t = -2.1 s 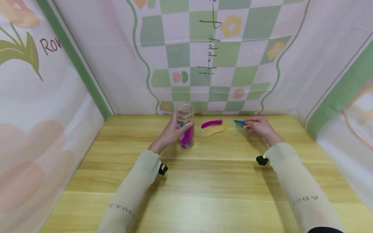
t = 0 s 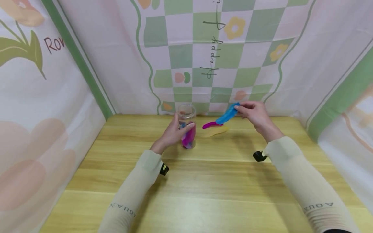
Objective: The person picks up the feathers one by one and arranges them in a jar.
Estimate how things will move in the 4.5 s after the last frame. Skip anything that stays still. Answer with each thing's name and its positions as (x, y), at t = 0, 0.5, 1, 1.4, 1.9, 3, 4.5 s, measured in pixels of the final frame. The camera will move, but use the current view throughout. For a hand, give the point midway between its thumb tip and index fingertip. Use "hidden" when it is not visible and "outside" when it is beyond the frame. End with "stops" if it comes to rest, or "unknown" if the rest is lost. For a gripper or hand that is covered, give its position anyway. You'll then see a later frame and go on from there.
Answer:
blue feather: (228, 114) (224, 113) (221, 111) (217, 109) (214, 106) (210, 98) (194, 102)
right hand: (243, 106) (238, 103) (234, 101) (231, 99) (228, 97) (224, 90) (205, 93)

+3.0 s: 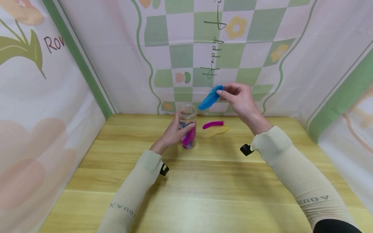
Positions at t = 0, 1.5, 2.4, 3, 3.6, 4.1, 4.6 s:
blue feather: (211, 98) (195, 102) (190, 114) (190, 137) stops
right hand: (225, 90) (205, 93) (199, 103) (202, 105) (213, 107) (226, 114) (231, 118)

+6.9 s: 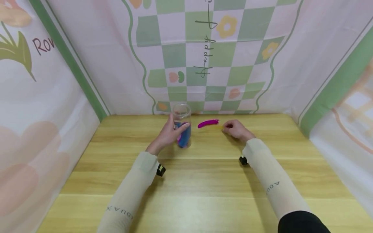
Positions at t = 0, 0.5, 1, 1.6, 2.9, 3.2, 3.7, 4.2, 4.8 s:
yellow feather: (212, 129) (212, 126) (215, 124) (218, 119) (219, 108) (215, 104) (210, 99) (206, 96) (200, 92)
right hand: (230, 128) (230, 129) (231, 124) (236, 115) (234, 101) (229, 97) (224, 91) (220, 88) (214, 83)

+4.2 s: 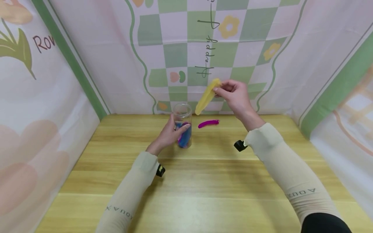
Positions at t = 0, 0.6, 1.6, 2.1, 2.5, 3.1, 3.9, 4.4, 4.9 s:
yellow feather: (207, 96) (201, 92) (190, 99) (188, 106) (188, 111) (182, 111) (185, 117) (182, 135) (182, 135)
right hand: (222, 88) (216, 83) (202, 91) (199, 99) (197, 102) (192, 102) (194, 108) (195, 106) (203, 108)

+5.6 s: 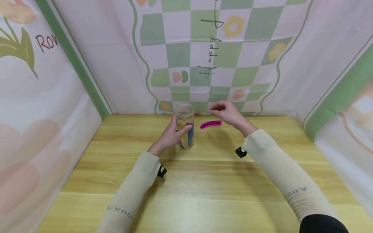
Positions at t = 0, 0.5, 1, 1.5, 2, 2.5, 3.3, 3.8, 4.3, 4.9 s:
magenta feather: (210, 123) (210, 123) (210, 123) (211, 123) (210, 126) (213, 124) (216, 127) (217, 124) (220, 121) (221, 116)
right hand: (218, 111) (222, 114) (224, 120) (224, 122) (225, 126) (226, 127) (228, 124) (228, 123) (231, 119) (231, 114)

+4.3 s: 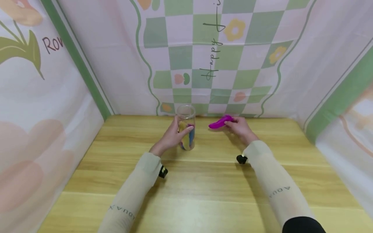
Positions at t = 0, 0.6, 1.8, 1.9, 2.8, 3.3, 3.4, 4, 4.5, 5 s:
magenta feather: (221, 123) (222, 117) (218, 107) (216, 106) (208, 100) (200, 99) (198, 99) (195, 105) (190, 104) (189, 112)
right hand: (232, 121) (232, 115) (228, 103) (226, 102) (218, 94) (210, 93) (208, 93) (204, 100) (199, 99) (198, 108)

